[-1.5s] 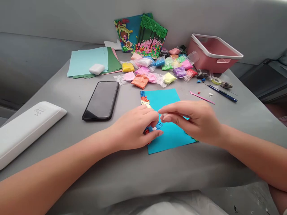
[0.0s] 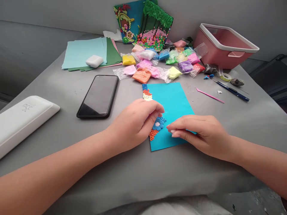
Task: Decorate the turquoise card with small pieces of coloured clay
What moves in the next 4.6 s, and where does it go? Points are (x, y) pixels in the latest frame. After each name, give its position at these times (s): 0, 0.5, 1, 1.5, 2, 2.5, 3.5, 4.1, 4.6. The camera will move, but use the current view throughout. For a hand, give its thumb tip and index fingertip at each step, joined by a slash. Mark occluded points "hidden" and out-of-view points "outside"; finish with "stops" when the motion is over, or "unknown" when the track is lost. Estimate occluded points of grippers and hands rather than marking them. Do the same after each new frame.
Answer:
small white clay piece: (172, 131) (173, 131) (172, 133) (170, 135) (168, 136) (168, 139) (169, 141) (169, 133) (168, 139)
left hand: (155, 113)/(161, 116) (169, 122)/(170, 117) (181, 138)/(173, 116) (181, 141)/(175, 116) (170, 110)/(164, 108) (166, 111)/(163, 110) (163, 120)/(166, 116) stops
right hand: (174, 134)/(171, 135) (175, 135)/(171, 132) (176, 132)/(173, 132) (177, 133)/(174, 134) (171, 138)/(169, 138) (171, 145)/(166, 140) (174, 143)/(167, 141) (180, 143)/(170, 139) (180, 146)/(172, 146)

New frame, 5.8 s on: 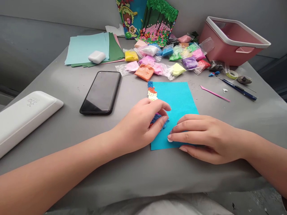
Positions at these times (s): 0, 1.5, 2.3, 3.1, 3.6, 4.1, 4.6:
pink sculpting tool: (215, 94) (206, 89) (206, 98) (194, 124) (193, 126) (223, 92) (212, 99)
left hand: (164, 118)/(168, 114) (164, 130)/(172, 113) (169, 139)/(172, 141) (167, 147)/(177, 112) (167, 145)/(180, 113) (169, 137)/(173, 140) (185, 138)/(177, 106)
right hand: (183, 147)/(171, 142) (206, 93)/(203, 90) (196, 109)/(193, 105) (183, 136)/(187, 136) (182, 137)/(186, 137) (215, 99)/(217, 95) (181, 145)/(177, 135)

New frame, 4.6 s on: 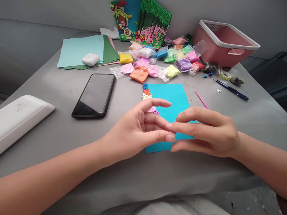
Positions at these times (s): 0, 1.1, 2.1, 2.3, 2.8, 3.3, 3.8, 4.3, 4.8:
small white clay piece: hidden (169, 122) (167, 125) (169, 127) (175, 125) (180, 133) (166, 112) (172, 118) (167, 116)
left hand: (177, 140)/(170, 108) (175, 128)/(170, 112) (172, 128)/(169, 118) (174, 124)/(175, 118) (168, 114)/(174, 104) (183, 133)/(176, 122) (174, 124)/(170, 113) (178, 114)/(177, 126) (179, 128)/(168, 116)
right hand: (173, 147)/(169, 138) (190, 112)/(182, 116) (179, 127)/(177, 130) (181, 130)/(179, 138) (174, 129)/(168, 123) (180, 131)/(179, 139) (173, 131)/(166, 125) (177, 119)/(171, 123) (167, 132)/(175, 124)

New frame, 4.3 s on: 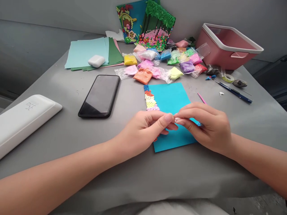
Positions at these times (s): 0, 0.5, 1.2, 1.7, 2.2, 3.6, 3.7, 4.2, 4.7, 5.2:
small white clay piece: (176, 119) (171, 117) hidden hidden (149, 108) hidden hidden hidden (145, 97) (157, 106)
clear bag of white clay: (148, 55) (148, 55) (148, 55) (147, 51) (172, 30) (185, 98) (183, 103) (181, 104) (178, 106) (178, 108)
left hand: (182, 116)/(181, 128) (184, 129)/(173, 117) (171, 123)/(163, 129) (176, 128)/(168, 139) (177, 111)/(152, 117) (160, 91)/(155, 86) (156, 85)/(156, 93) (151, 85)/(152, 94) (140, 73)/(158, 99) (162, 99)/(156, 106)
right hand: (181, 121)/(175, 125) (170, 133)/(179, 125) (179, 70)/(183, 74) (149, 58)/(149, 52) (170, 54)/(174, 37) (180, 95)/(179, 103) (176, 101)/(174, 103) (174, 102)/(171, 103) (171, 108)/(170, 107) (171, 111)/(172, 112)

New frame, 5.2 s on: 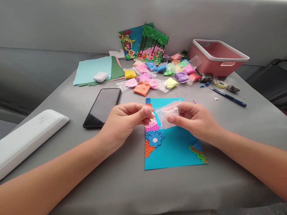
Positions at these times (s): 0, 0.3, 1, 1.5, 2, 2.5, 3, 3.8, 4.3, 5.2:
small white clay piece: (153, 114) (141, 103) (151, 118) (150, 120) (151, 121) (151, 120) hidden hidden hidden hidden
clear bag of white clay: (169, 115) (169, 114) (171, 113) (169, 120) (168, 121) (169, 122) (169, 124) (170, 125) (169, 125) (163, 123)
left hand: (156, 108)/(152, 114) (142, 92)/(149, 99) (153, 107)/(157, 105) (169, 122)/(161, 129) (164, 125)/(161, 130) (163, 123)/(161, 130) (161, 122)/(161, 131) (160, 124)/(164, 129) (163, 125)/(160, 130) (165, 130)/(157, 139)
right hand: (165, 118)/(167, 119) (166, 117)/(171, 119) (168, 116)/(171, 103) (173, 112)/(163, 110) (173, 113)/(163, 111) (172, 115)/(163, 113) (172, 115)/(162, 113) (172, 115)/(163, 114) (171, 116)/(162, 114) (169, 130)/(172, 137)

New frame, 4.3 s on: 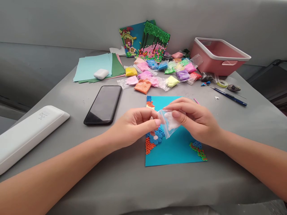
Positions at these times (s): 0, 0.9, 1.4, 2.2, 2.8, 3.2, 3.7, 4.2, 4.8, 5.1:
small white clay piece: hidden hidden hidden (159, 137) (161, 136) (163, 136) (175, 130) (178, 133) (176, 142) (176, 142)
clear bag of white clay: (170, 122) (165, 119) (174, 120) (164, 109) (165, 109) (163, 108) (159, 108) (161, 111) (161, 110) (156, 104)
left hand: (164, 122)/(161, 128) (166, 127)/(158, 136) (181, 132)/(162, 149) (158, 107)/(166, 120) (171, 116)/(162, 132) (168, 116)/(160, 132) (161, 102)/(160, 121) (162, 105)/(161, 125) (160, 102)/(163, 121) (154, 99)/(158, 115)
right hand: (172, 113)/(163, 112) (170, 127)/(173, 135) (180, 133)/(180, 148) (165, 133)/(163, 136) (166, 138)/(170, 150) (171, 138)/(168, 149) (180, 133)/(166, 131) (178, 135)/(164, 134) (183, 113)/(179, 114) (177, 145)/(177, 138)

